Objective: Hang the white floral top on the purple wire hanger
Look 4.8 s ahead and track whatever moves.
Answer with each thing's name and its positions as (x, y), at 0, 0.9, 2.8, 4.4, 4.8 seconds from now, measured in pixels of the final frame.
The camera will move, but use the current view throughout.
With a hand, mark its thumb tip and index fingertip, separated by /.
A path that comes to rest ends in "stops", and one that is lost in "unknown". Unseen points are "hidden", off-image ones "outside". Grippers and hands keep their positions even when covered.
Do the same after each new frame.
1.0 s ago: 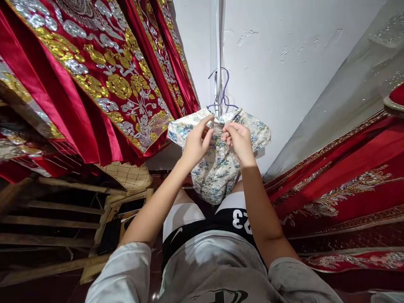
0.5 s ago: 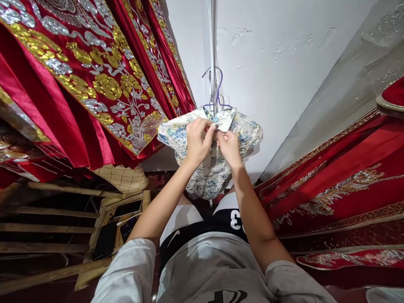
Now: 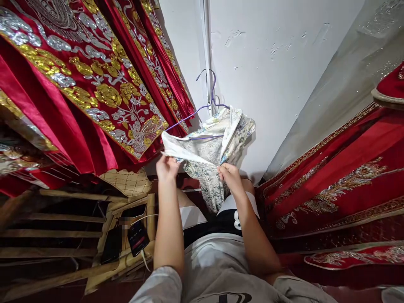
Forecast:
white floral top: (213, 153) (220, 183) (217, 156) (176, 177) (195, 146)
purple wire hanger: (207, 114) (213, 111) (217, 108) (190, 132) (203, 89)
left hand: (167, 150)/(170, 148) (216, 166)/(219, 157) (185, 125)/(188, 123) unknown
right hand: (219, 168)/(220, 174) (216, 157)/(219, 161) (252, 127)/(253, 119) (202, 189)/(213, 149) (227, 172)/(217, 164)

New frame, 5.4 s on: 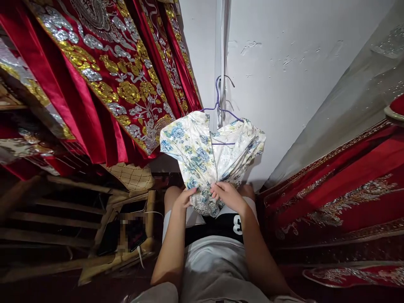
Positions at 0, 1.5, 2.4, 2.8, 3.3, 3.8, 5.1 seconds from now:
white floral top: (210, 162) (216, 157) (212, 160) (220, 174) (219, 196) (221, 174) (216, 164)
purple wire hanger: (219, 114) (219, 114) (211, 116) (194, 114) (219, 117) (219, 117) (218, 114)
right hand: (211, 185)/(211, 195) (220, 116)/(221, 129) (226, 160)/(227, 168) (223, 164)/(214, 168) (218, 188)/(222, 187) (224, 139)/(220, 133) (248, 139)/(253, 138)

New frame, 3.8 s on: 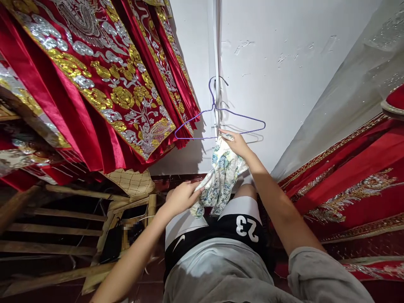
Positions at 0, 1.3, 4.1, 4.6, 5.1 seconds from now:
white floral top: (220, 175) (215, 165) (194, 195) (209, 150) (214, 162)
purple wire hanger: (218, 118) (216, 114) (186, 179) (215, 99) (222, 114)
left hand: (203, 189)/(201, 195) (179, 129)/(186, 124) (212, 147)/(218, 147) (185, 166)/(185, 169) (213, 188)/(208, 174)
right hand: (222, 139)/(218, 134) (247, 138)/(251, 137) (260, 162)/(256, 169) (277, 125)/(269, 122) (240, 163)/(236, 164)

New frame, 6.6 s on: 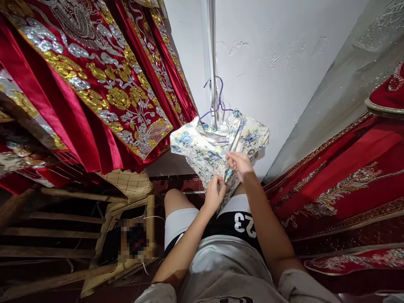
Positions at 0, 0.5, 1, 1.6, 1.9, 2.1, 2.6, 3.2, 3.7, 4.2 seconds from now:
white floral top: (218, 151) (217, 157) (213, 150) (221, 174) (215, 189) (218, 185) (219, 176) (207, 171) (211, 169) (201, 169)
purple wire hanger: (219, 114) (219, 114) (219, 114) (204, 120) (218, 115) (218, 115) (218, 115) (218, 115) (218, 115) (222, 120)
left hand: (222, 183)/(222, 184) (217, 154)/(218, 147) (166, 113)/(170, 119) (196, 164)/(196, 167) (225, 180)/(229, 178) (212, 160)/(216, 151) (199, 181)/(187, 183) (181, 157)/(180, 163) (184, 150)/(186, 151) (181, 137)/(182, 140)
right hand: (224, 151)/(226, 160) (225, 123)/(226, 135) (222, 150)/(222, 159) (215, 180)/(218, 189) unknown

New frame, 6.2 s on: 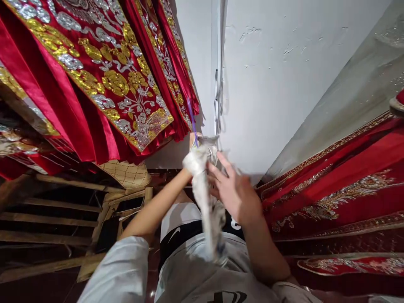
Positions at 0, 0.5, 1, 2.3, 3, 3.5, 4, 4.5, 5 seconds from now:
white floral top: (207, 194) (202, 142) (204, 155) (217, 154) (215, 154) (224, 158) (220, 180) (209, 172) (209, 165)
purple wire hanger: (194, 130) (215, 86) (217, 106) (217, 106) (209, 111) (199, 111) (199, 111) (199, 111) (227, 112)
right hand: (242, 174)/(220, 155) (248, 171)/(233, 176) (215, 178)/(215, 190) (218, 122)/(216, 134) (218, 171)/(216, 178) (219, 183)/(223, 192) (216, 148)/(208, 166) (224, 133)/(217, 126) (239, 142)/(236, 144)

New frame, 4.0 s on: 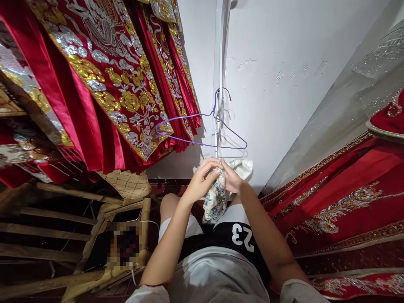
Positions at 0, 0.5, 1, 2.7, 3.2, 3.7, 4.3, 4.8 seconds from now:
white floral top: (221, 190) (209, 182) (210, 176) (217, 160) (169, 206) (217, 159) (215, 167) (208, 163)
purple wire hanger: (208, 126) (208, 126) (228, 128) (209, 109) (173, 169) (244, 115) (220, 124) (220, 124)
left hand: (219, 171)/(222, 168) (190, 182)/(181, 186) (186, 155)/(183, 158) (185, 122)/(181, 133) (193, 132)/(200, 149) (193, 157)/(202, 159) (214, 190)/(211, 179) (216, 187)/(210, 178)
right hand: (217, 159)/(209, 176) (224, 144)/(218, 138) (238, 154)/(236, 155) (271, 124)/(258, 122) (224, 169)/(223, 162) unknown

